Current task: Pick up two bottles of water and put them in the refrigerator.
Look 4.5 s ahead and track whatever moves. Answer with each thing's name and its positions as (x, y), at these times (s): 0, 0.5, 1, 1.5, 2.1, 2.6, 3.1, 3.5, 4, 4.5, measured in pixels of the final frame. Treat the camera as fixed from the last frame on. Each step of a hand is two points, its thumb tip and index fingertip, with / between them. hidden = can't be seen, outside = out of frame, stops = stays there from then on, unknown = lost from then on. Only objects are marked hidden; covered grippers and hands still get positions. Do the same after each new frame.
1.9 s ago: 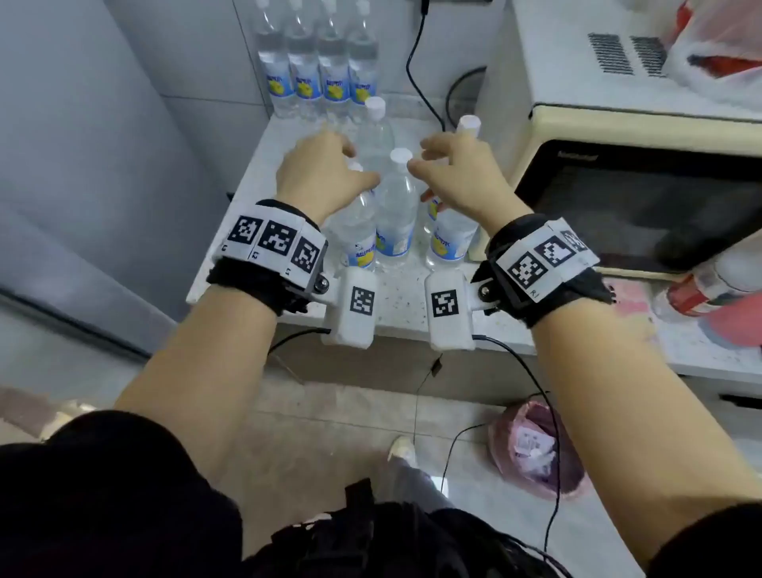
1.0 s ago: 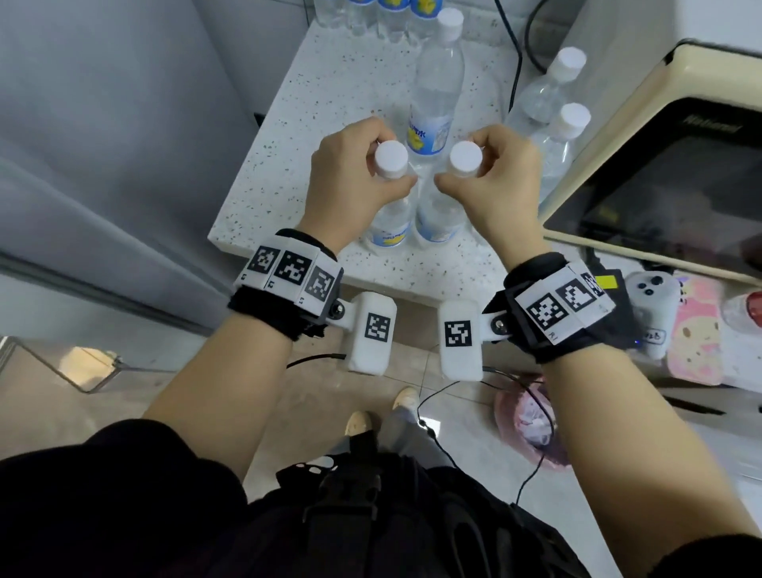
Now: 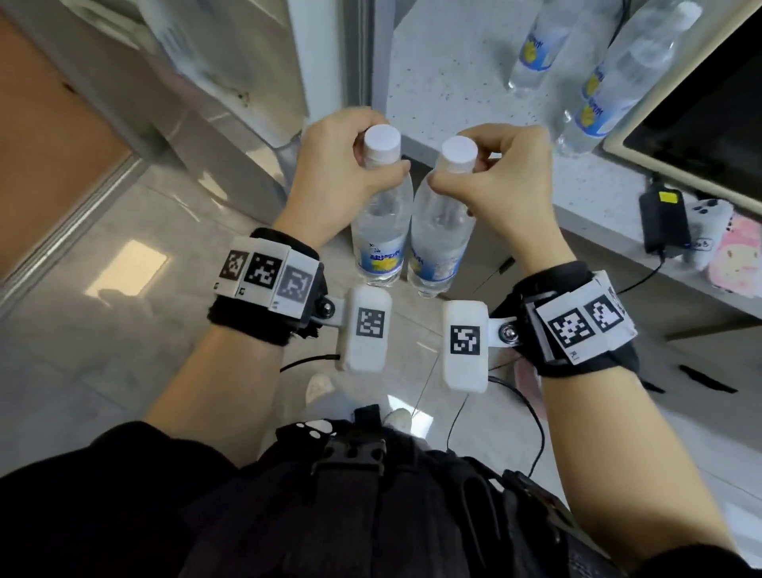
clear water bottle with white cap: (381, 214) (128, 166) outside outside (205, 58) (202, 65) stops
clear water bottle with white cap: (442, 220) (186, 164) outside (181, 14) (238, 87) (253, 88) stops
clear water bottle with white cap: (542, 45) (542, 45) (542, 45) (542, 45) (542, 45) (542, 45) (542, 45) (542, 45) (542, 45) (548, 24)
left hand: (406, 166)/(390, 153) (145, 105)/(135, 83) outside outside (211, 67)/(211, 38) outside/(210, 9) (327, 24)/(334, 50) (510, 156)/(511, 157) (605, 67)/(605, 61) outside
right hand: (434, 177)/(444, 169) (188, 111)/(181, 86) outside outside (215, 68)/(231, 59) (219, 6)/(255, 67) (351, 60)/(336, 87) (534, 177)/(527, 185) (638, 98)/(649, 91) (657, 21)/(674, 12)

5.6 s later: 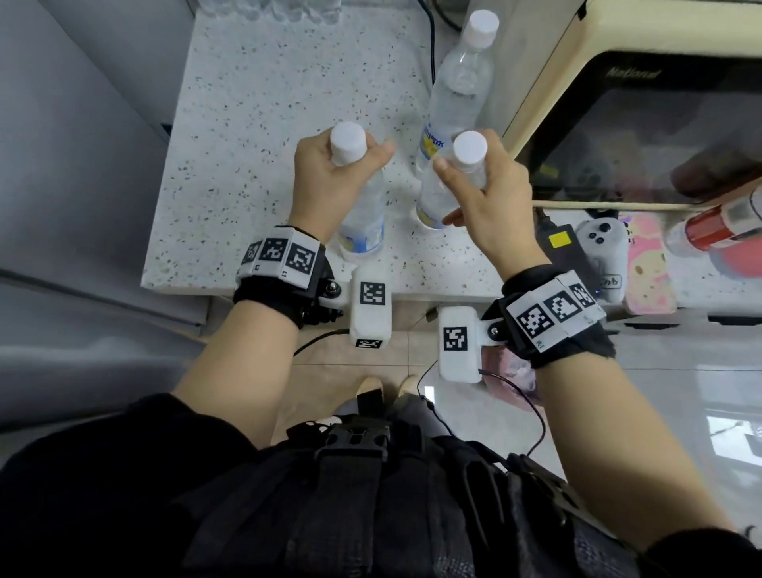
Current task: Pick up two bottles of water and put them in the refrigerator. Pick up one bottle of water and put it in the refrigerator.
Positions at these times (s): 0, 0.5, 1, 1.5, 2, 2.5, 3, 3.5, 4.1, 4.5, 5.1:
clear water bottle with white cap: (358, 197) (328, 310) outside outside outside outside outside outside outside outside outside
clear water bottle with white cap: (446, 185) (416, 306) outside outside outside outside outside outside outside stops
left hand: (388, 149)/(373, 160) (354, 293)/(344, 318) outside outside outside outside outside outside outside outside (229, 569)/outside
right hand: (438, 154)/(453, 154) (406, 331)/(432, 304) outside outside outside outside outside outside outside outside outside

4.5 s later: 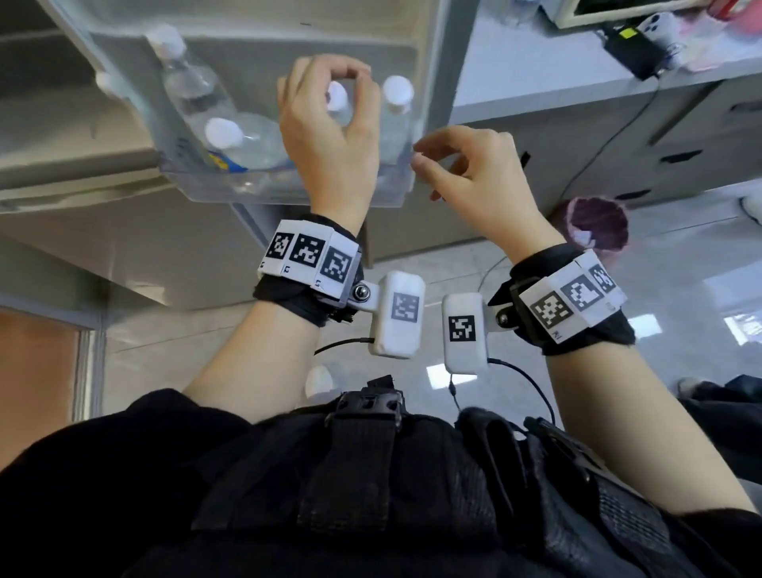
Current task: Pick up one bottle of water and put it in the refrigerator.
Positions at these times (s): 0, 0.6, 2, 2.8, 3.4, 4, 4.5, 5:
clear water bottle with white cap: hidden hidden outside (585, 5) (470, 179) (190, 214) (47, 90) (100, 112)
left hand: (358, 79)/(367, 85) (590, 77)/(598, 78) outside outside (518, 142)/(461, 149) (210, 188)/(153, 191) (50, 66)/outside (88, 84)/(54, 78)
right hand: (415, 155)/(415, 153) (602, 107)/(590, 108) outside (616, 4)/(604, 5) (487, 147)/(469, 151) (211, 160)/(199, 163) (93, 66)/(92, 67) (147, 89)/(149, 91)

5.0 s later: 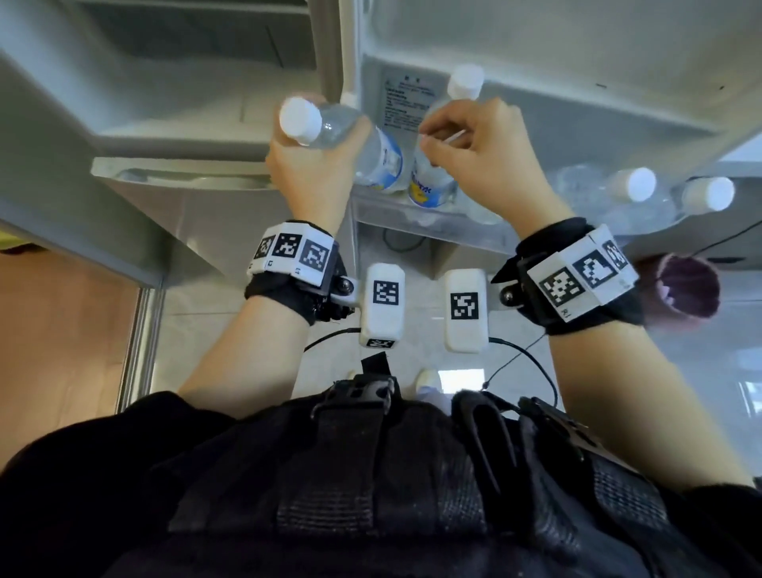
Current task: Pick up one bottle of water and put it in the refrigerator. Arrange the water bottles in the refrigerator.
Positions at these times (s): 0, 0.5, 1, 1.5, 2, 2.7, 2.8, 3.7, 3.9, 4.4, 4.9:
clear water bottle with white cap: (586, 193) (586, 193) (586, 193) (586, 193) (601, 205) (633, 199) (642, 203) (569, 218) stops
clear water bottle with white cap: (661, 205) (661, 205) (661, 205) (661, 205) (636, 214) (628, 197) (630, 200) (637, 187) stops
clear water bottle with white cap: (441, 149) (441, 149) (441, 149) (441, 149) (441, 149) (441, 149) (441, 149) (457, 148) (450, 148) (452, 147) (447, 158)
clear water bottle with white cap: (495, 203) (495, 203) (495, 203) (495, 203) (495, 203) (495, 203) (495, 203) (495, 203) (507, 201) (508, 177) (501, 164)
clear water bottle with white cap: (351, 143) (374, 172) (346, 173) stops
left hand: (365, 120)/(329, 106) (400, 181)/(367, 149) (459, 154)/(446, 142) (647, 233)/(651, 196) (622, 194)/(612, 171) (641, 158)/(624, 133) (642, 159)/(627, 134) (480, 153)/(482, 112) (465, 130)/(456, 81) (487, 111)/(472, 77) (486, 116)/(456, 102)
right hand: (428, 137)/(418, 134) (459, 150)/(451, 143) (523, 175)/(504, 169) (722, 225)/(724, 202) (647, 195)/(690, 189) (657, 167)/(672, 153) (661, 168)/(672, 150) (542, 230)/(535, 189) (490, 233)/(501, 175) (515, 157)/(530, 143) (517, 129)/(539, 98)

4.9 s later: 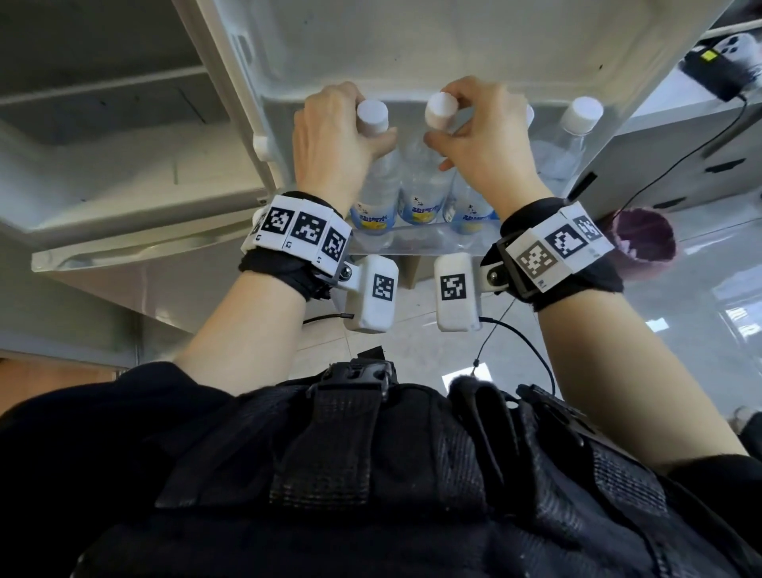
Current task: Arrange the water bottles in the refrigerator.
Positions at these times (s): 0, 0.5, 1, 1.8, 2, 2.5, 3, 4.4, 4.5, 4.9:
clear water bottle with white cap: (426, 167) (427, 173) (425, 179) (441, 161) stops
clear water bottle with white cap: (284, 210) (284, 210) (294, 209) (312, 207) (317, 196) (321, 170) (318, 172) stops
left hand: (395, 127)/(365, 121) (396, 128)/(362, 124) (395, 135)/(358, 118) (302, 231)/(276, 201) (318, 196)/(297, 180) (331, 111)/(311, 123) (327, 120)/(308, 123) (445, 145)/(439, 119) (490, 162)/(491, 136) (613, 184)/(625, 172)
right hand: (427, 132)/(440, 100) (425, 136)/(440, 109) (420, 149)/(437, 108) (359, 205)/(356, 189) (354, 193)/(354, 178) (358, 141)/(352, 132) (358, 124)/(377, 114) (534, 174)/(522, 178) (584, 192)/(569, 197) (661, 215)/(644, 215)

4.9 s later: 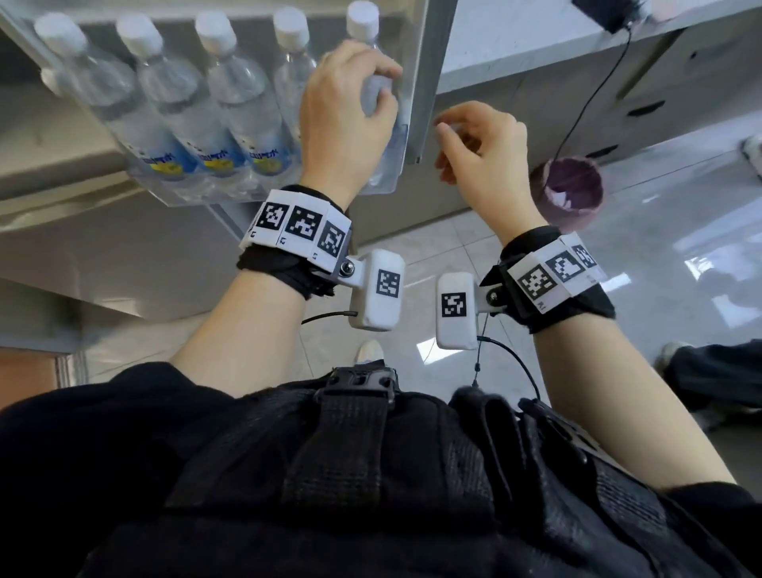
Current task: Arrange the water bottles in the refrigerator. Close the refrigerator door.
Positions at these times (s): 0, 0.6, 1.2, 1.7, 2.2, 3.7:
grey refrigerator door: (226, 42) (226, 42) (327, 54) (240, 201) (75, 264) outside
left hand: (376, 91)/(393, 80) outside outside (291, 227)/(263, 230) outside outside
right hand: (445, 126)/(436, 129) (447, 5)/outside (460, 30)/(472, 4) (372, 230)/(370, 204) (66, 411)/(66, 404) outside

